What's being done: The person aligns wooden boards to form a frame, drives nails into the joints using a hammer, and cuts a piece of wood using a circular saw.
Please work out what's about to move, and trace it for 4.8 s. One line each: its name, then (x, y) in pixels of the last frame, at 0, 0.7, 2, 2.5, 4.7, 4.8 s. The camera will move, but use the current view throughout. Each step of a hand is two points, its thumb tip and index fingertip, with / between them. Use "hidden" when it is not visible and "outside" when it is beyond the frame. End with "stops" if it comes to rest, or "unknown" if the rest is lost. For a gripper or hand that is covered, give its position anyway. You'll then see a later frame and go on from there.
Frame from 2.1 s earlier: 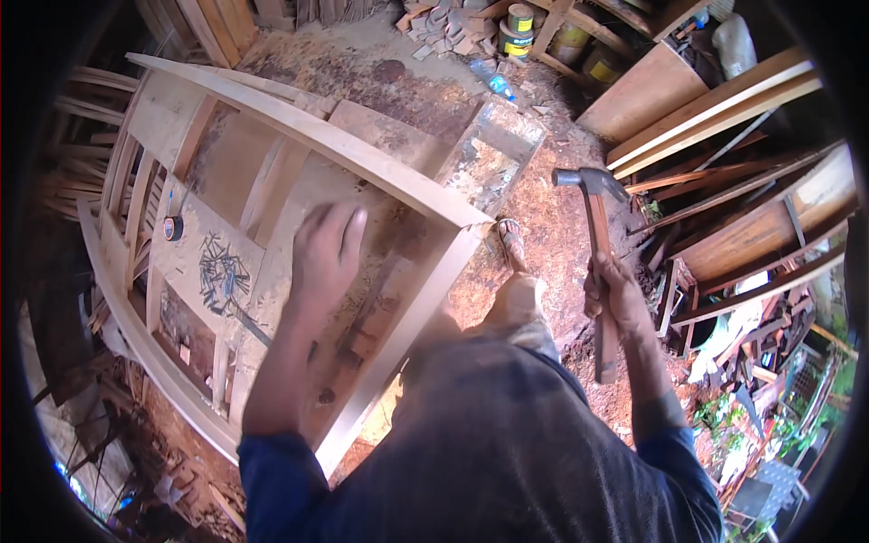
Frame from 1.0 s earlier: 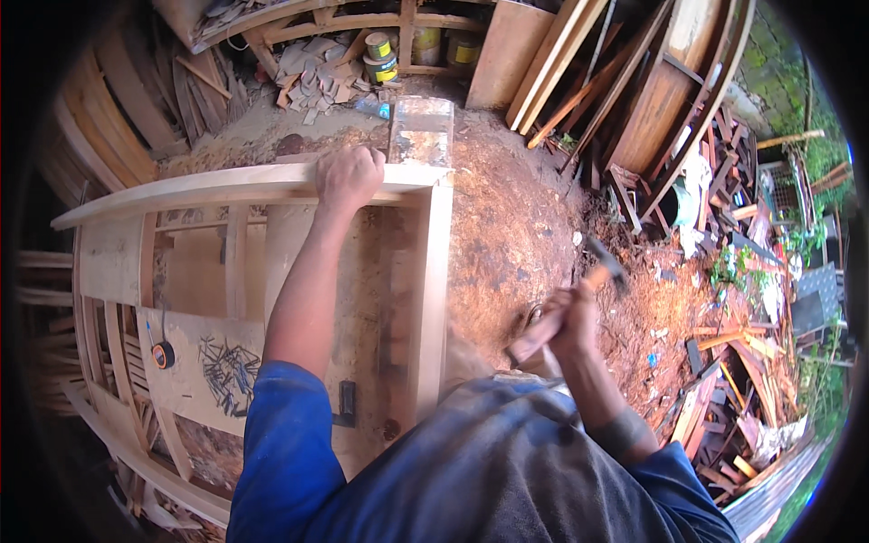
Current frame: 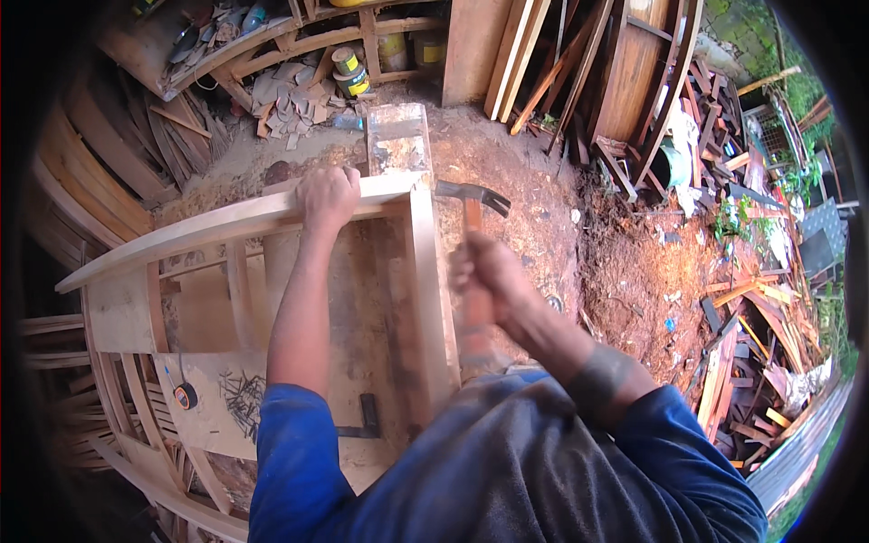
claw hammer with wooden handle: (474, 251) (527, 269) (458, 258) (467, 255) (491, 187) (494, 184)
short mitered wooden board: (429, 312) (429, 312) (429, 312) (429, 312) (413, 288) (415, 286)
left hand: (349, 167)/(340, 184) (341, 168)/(330, 188) (336, 169)/(325, 188) (330, 173)/(319, 193) (381, 234)/(376, 249) (382, 238)/(377, 255)
right hand: (508, 247)/(497, 260) (540, 252)/(526, 262) (495, 255)/(481, 265) (477, 255)/(467, 270) (511, 204)/(505, 204) (514, 200)/(505, 199)

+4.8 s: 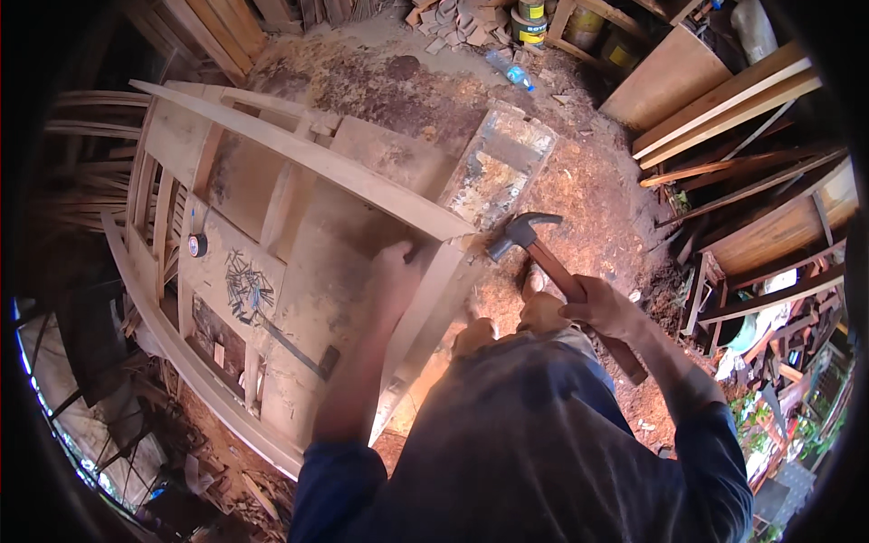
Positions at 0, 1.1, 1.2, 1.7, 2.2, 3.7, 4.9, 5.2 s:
claw hammer with wooden handle: (563, 278) (550, 198) (592, 169) (530, 337) (500, 329) (541, 238) (588, 382) (528, 435)
long pale wooden board: (299, 149) (299, 149) (299, 149) (264, 148) (264, 148) (177, 382) stops
short mitered wooden board: (418, 323) (397, 338) (398, 342) hidden hidden (396, 347) (348, 427) (334, 457)
left hand: (427, 250)/(416, 255) (451, 288)/(424, 281) (453, 287)/(428, 276) (404, 180)/(389, 176) (416, 167)/(399, 177) (431, 310)/(406, 302) (320, 454)/(324, 452) (318, 461)/(319, 445)
right hand: (565, 312)/(562, 298) (563, 231)/(565, 222) (578, 191)/(584, 188) (510, 337)/(507, 341) (504, 315)/(493, 328) (549, 241)/(551, 230) (581, 369)/(582, 381) (526, 427)/(527, 437)

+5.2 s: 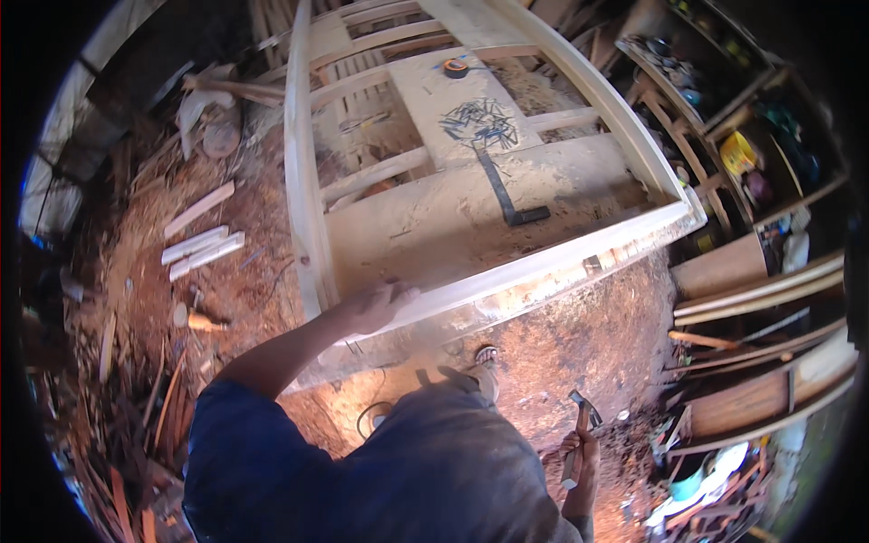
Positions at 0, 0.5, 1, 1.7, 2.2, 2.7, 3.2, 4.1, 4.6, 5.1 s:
claw hammer with wooden handle: (580, 432) (431, 524) (322, 500) (276, 450) (240, 424) (289, 437) (311, 428) (328, 415) (326, 344) (332, 363)
short mitered wooden board: (523, 269) (474, 289) (427, 292) stops
long pale wooden board: (299, 115) (299, 115) (230, 194) (234, 214) (261, 196) (283, 200) (299, 208) (299, 203) (303, 132) (316, 139)
left hand: (414, 290)/(409, 285) (433, 309)/(419, 297) (311, 300)/(339, 278) (317, 310)/(329, 296) (327, 297)/(342, 286) (331, 292)/(342, 332) (333, 292)/(340, 338) (330, 294)/(341, 334) (289, 74)/(283, 73) (313, 79)/(309, 78)
right hand: (581, 423)/(580, 432) (427, 514)/(424, 518) (324, 494)/(318, 494) (271, 442)/(268, 443) (240, 417)/(239, 418) (281, 426)/(279, 429) (297, 422)/(293, 421) (314, 414)/(306, 410) (306, 345)/(308, 356) (315, 354)/(333, 371)

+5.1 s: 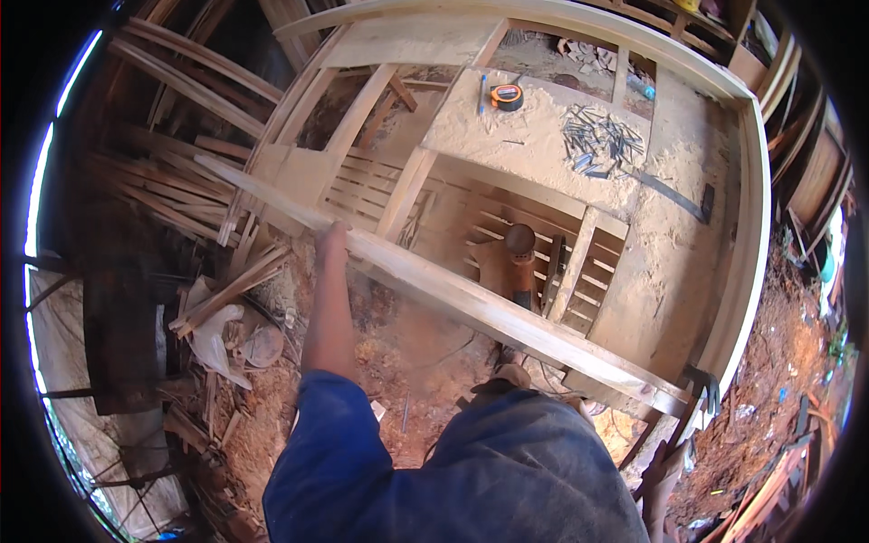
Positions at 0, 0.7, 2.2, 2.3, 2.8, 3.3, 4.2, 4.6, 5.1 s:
claw hammer with wooden handle: (679, 434) (706, 448) (715, 462) (721, 463) (769, 493) (750, 477) (728, 478) (752, 481) (735, 460)
long pale wooden board: (428, 281) (555, 335) (604, 359) (604, 358) (600, 356) (598, 354) (554, 335) (548, 335) (543, 330)
left hand: (347, 224)/(332, 227) (596, 344)/(620, 317) (657, 400)/(690, 416) (657, 401)/(689, 417) (655, 403)/(686, 414) (654, 403)/(685, 413) (623, 390)/(642, 369) (617, 387)/(637, 367) (621, 385)/(637, 361)
right hand: (666, 444)/(680, 437) (687, 461)/(687, 461) (714, 468)/(701, 476) (719, 470)/(707, 477) (766, 494)/(760, 489) (744, 479)/(732, 478) (717, 477)/(705, 480) (750, 478)/(742, 481) (731, 459)/(721, 462)

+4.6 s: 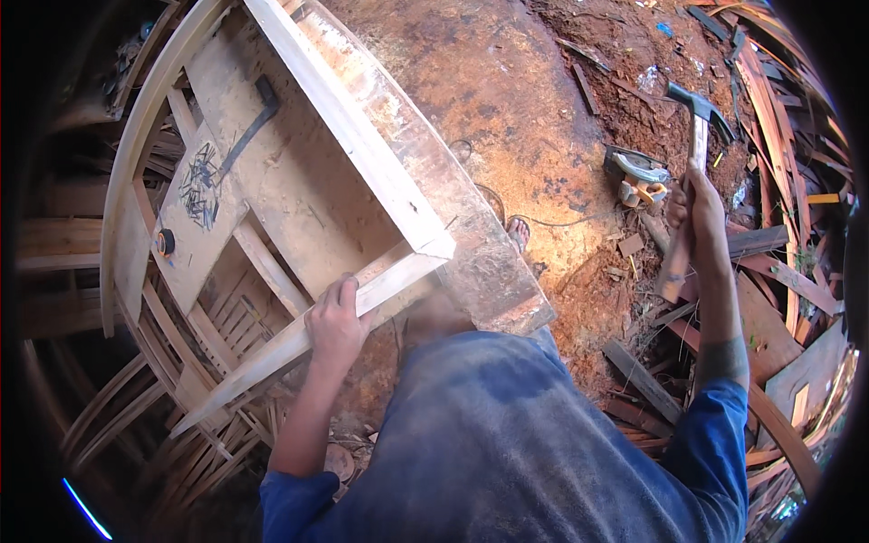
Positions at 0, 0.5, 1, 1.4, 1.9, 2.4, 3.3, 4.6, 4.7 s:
claw hammer with wooden handle: (695, 170) (635, 173) (522, 268) (530, 276) (594, 233) (549, 297) (465, 366) (416, 394) (400, 335)
short mitered wooden board: (350, 125) (350, 125) (350, 125) (350, 125) (350, 125) (350, 125) (310, 96) (325, 78) (317, 78)
long pale wooden board: (292, 342) (286, 348) (282, 350) (282, 353) (286, 359) (266, 365) (253, 376) stops
left hand: (371, 306)/(352, 282) (369, 301)/(344, 281) (372, 307)/(347, 285) (368, 305)/(341, 284) (373, 305)/(347, 285) (370, 311)/(348, 284) (442, 197)/(419, 190) (447, 182)/(430, 174) (439, 174)/(426, 168)
right hand: (687, 168)/(678, 184) (626, 179)/(617, 196) (529, 289)/(527, 289) (530, 294)/(525, 295) (598, 242)/(597, 265) (543, 305)/(546, 326) (458, 372)/(442, 372) (428, 384)/(400, 383) (435, 378)/(408, 377)

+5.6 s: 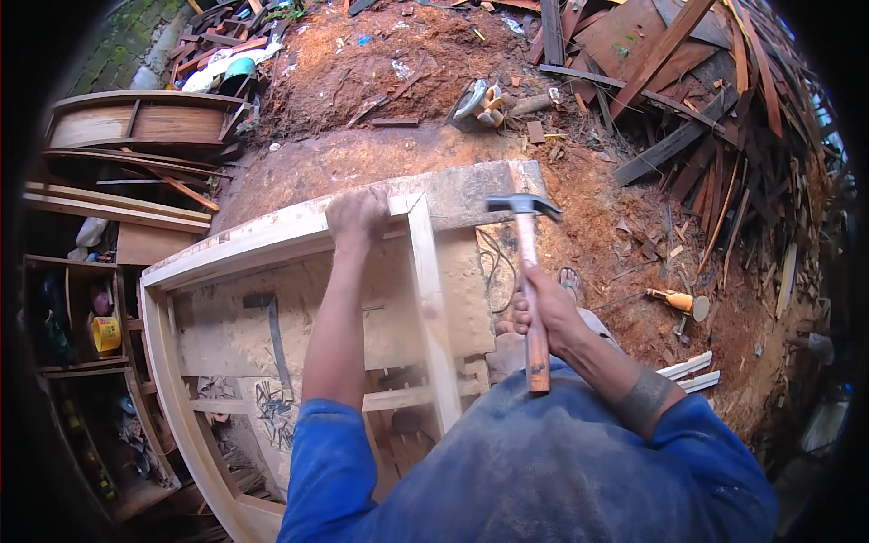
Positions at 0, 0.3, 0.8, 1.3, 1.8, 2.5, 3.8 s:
claw hammer with wooden handle: (530, 271) (466, 266) (617, 275) (597, 280) (481, 262) (594, 209) (340, 265)
short mitered wooden board: (265, 240) (265, 238) (262, 238) (268, 239) (266, 238) (260, 242) (240, 243)
left hand: (376, 188)/(368, 207) (374, 186)/(366, 205) (375, 186)/(369, 207) (375, 184)/(367, 203) (365, 187)/(358, 209) (352, 194)/(344, 216) (516, 316)/(512, 317)
right hand: (527, 263)/(518, 286) (469, 259)/(463, 285) (596, 262)/(580, 276) (568, 264)/(556, 276) (525, 262)/(512, 281) (574, 207)/(559, 219) (385, 245)/(352, 245)

